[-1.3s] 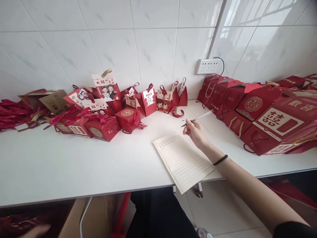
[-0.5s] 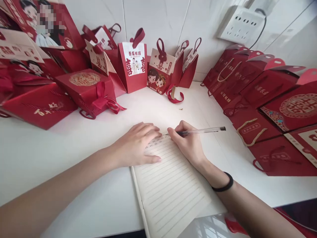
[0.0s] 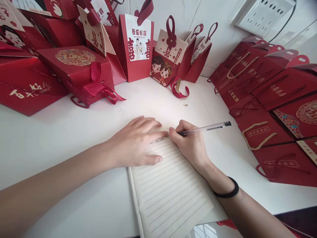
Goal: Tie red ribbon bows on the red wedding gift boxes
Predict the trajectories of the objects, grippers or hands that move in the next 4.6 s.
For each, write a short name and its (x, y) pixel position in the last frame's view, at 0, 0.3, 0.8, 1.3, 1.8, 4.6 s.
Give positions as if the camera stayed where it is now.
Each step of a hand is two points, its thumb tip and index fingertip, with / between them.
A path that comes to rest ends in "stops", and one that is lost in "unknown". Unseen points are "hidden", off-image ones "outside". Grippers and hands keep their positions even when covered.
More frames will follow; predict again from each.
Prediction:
clear ballpoint pen with black grip: (199, 130) (199, 129) (199, 128) (206, 125) (186, 128) hidden
red gift box with gold emblem and ribbon bow: (79, 74) (79, 74) (79, 74) (79, 74) (79, 74) (131, 107)
left hand: (162, 158)/(168, 138) (159, 156)/(166, 136) (159, 157)/(166, 135) (159, 159)/(167, 135) (156, 152)/(161, 132) (103, 98)/(109, 65)
right hand: (171, 130)/(182, 138) (172, 131)/(184, 139) (173, 130)/(184, 138) (181, 123)/(190, 133) (190, 120)/(185, 110) (147, 105)/(151, 115)

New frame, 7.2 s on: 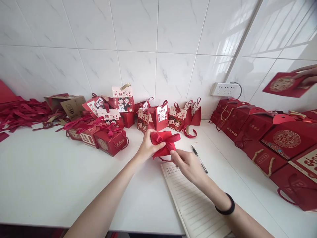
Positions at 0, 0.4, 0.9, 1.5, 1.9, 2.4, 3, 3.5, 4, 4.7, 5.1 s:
left hand: (164, 142)/(156, 134) (169, 147)/(162, 137) (167, 146)/(161, 136) (167, 145)/(160, 135) (167, 145)/(160, 136) (167, 144)/(160, 136) (167, 144)/(160, 135) (163, 139)/(162, 138) (165, 139)/(158, 142) (157, 138)/(156, 144) (161, 141)/(159, 146)
right hand: (170, 150)/(173, 165) (157, 159)/(158, 171) (156, 163)/(157, 175) (176, 150)/(180, 169) (173, 157)/(183, 165) (173, 159)/(177, 169) (180, 164)/(189, 173) (171, 138)/(169, 137) (172, 144)/(174, 146) (176, 142)/(177, 147) (178, 139)/(177, 144)

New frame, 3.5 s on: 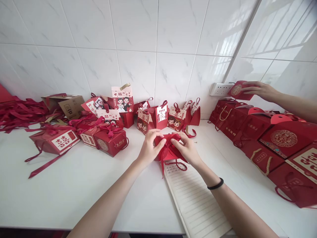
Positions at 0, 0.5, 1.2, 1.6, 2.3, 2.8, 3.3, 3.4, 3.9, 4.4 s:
left hand: (164, 139)/(163, 138) (166, 139)/(159, 142) (158, 138)/(157, 144) (163, 142)/(161, 146) (156, 140)/(156, 144) (163, 141)/(155, 132) (168, 147)/(158, 134) (169, 148)/(159, 135) (171, 147)/(161, 136) (171, 147)/(162, 137)
right hand: (172, 139)/(170, 138) (174, 144)/(175, 146) (177, 142)/(178, 147) (179, 139)/(178, 144) (180, 142)/(186, 148) (178, 142)/(177, 146) (162, 167)/(173, 177) (158, 166)/(167, 178) (155, 166)/(164, 180) (152, 171)/(161, 186)

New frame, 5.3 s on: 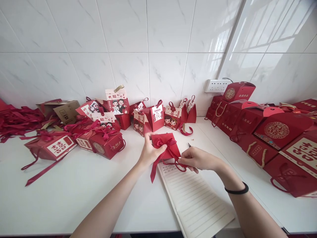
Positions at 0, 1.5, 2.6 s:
left hand: (166, 145)/(155, 136) (159, 140)/(158, 143) (168, 152)/(169, 154)
right hand: (180, 161)/(191, 169) (179, 136)/(182, 143) (168, 154)/(178, 132)

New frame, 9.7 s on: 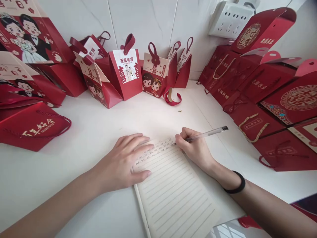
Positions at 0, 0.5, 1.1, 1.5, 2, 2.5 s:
clear ballpoint pen with black grip: (202, 136) (200, 135) (202, 135) (201, 136) (206, 129) (193, 131)
left hand: (146, 168)/(153, 148) (148, 169)/(153, 148) (147, 169)/(153, 148) (148, 169)/(153, 148) (148, 170)/(153, 148) (134, 150)/(137, 131)
right hand: (177, 137)/(188, 144) (178, 139)/(189, 144) (180, 136)/(191, 143) (179, 138)/(190, 143) (181, 125)/(188, 134) (189, 124)/(184, 117)

